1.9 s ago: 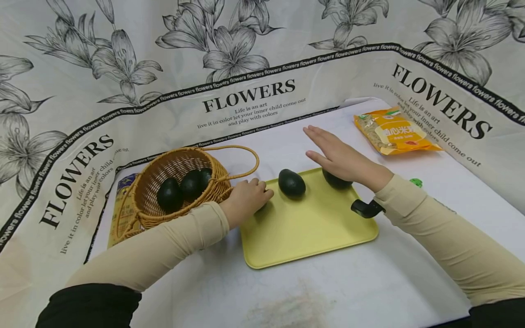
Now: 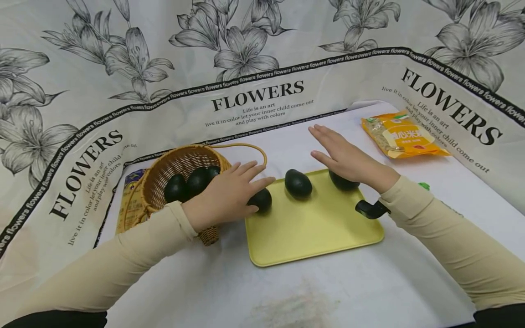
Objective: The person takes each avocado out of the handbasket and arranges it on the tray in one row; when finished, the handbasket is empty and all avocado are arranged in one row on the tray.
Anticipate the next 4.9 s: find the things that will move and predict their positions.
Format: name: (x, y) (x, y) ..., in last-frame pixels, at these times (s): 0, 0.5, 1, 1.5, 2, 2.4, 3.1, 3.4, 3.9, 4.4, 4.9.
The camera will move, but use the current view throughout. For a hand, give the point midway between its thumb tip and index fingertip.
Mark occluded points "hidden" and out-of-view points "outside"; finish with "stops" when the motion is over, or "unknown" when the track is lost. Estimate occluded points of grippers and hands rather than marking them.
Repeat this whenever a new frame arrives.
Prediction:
left hand: (274, 194) (252, 174) (212, 157) (187, 157) (195, 162) (202, 165) (213, 163) (218, 169) (227, 179) (229, 172) (228, 172)

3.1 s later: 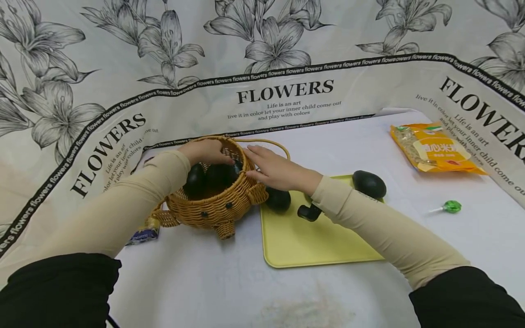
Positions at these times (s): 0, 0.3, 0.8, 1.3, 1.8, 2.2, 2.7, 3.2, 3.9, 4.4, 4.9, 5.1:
dark green avocado: (233, 172) (234, 170) (235, 168) (235, 166) (236, 164) (236, 163) (228, 160) (226, 138) (264, 167) (276, 200) (278, 225) (278, 227)
left hand: (237, 158) (241, 165) (249, 175) (251, 168) (251, 169) (248, 165) (240, 155) (242, 136) (280, 167) (294, 201) (294, 226) (293, 229)

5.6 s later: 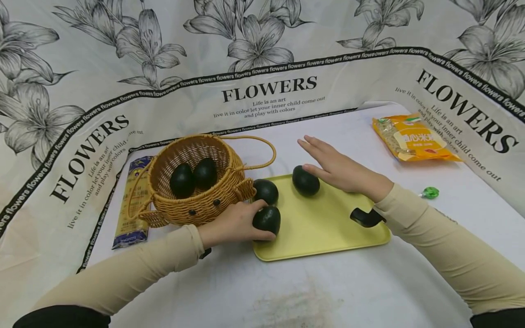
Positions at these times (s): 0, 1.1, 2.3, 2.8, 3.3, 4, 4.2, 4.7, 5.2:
left hand: (280, 220) (281, 217) (237, 173) (156, 143) (167, 151) stops

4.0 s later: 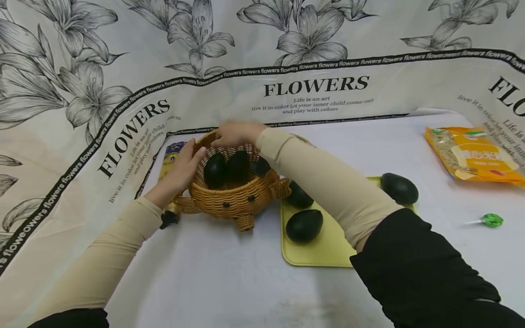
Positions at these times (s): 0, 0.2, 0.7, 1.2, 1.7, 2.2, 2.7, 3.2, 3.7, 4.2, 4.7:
dark green avocado: (238, 167) (238, 167) (238, 169) (239, 168) (241, 165) (222, 145) (317, 170) (346, 217) (350, 228) (357, 231) (360, 230)
right hand: (225, 147) (229, 148) (238, 157) (239, 168) (241, 169) (233, 147) (324, 170) (355, 215) (359, 227) (355, 227) (354, 224)

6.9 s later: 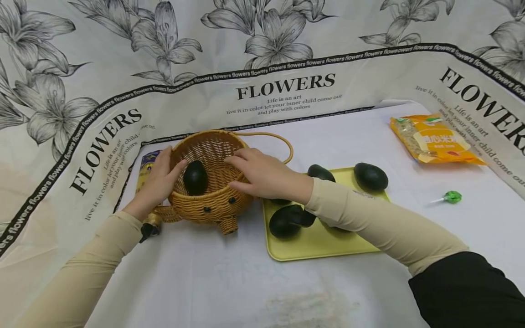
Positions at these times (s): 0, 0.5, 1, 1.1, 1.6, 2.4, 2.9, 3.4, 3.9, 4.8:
dark green avocado: (195, 178) (195, 178) (195, 178) (195, 178) (195, 178) (195, 178) (202, 183) (213, 173) (220, 164) (237, 131)
left hand: (186, 151) (188, 153) (198, 132) unknown
right hand: (237, 172) (241, 179) (242, 180) (242, 180) (243, 181) (243, 182) (244, 182) (243, 182) (263, 176) (354, 161)

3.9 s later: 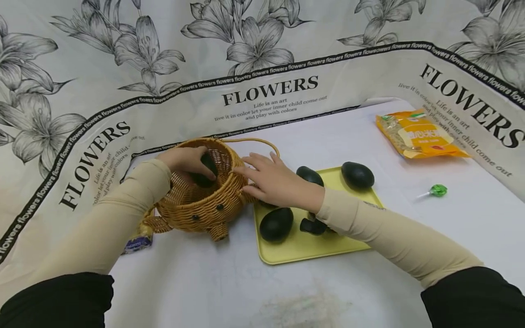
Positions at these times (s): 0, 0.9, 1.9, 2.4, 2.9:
dark green avocado: (205, 169) (219, 136) (328, 154) (366, 179) hidden
left hand: (221, 162) (236, 130) (338, 149) (371, 174) unknown
right hand: (247, 179) (335, 160) (420, 160) (432, 165) unknown

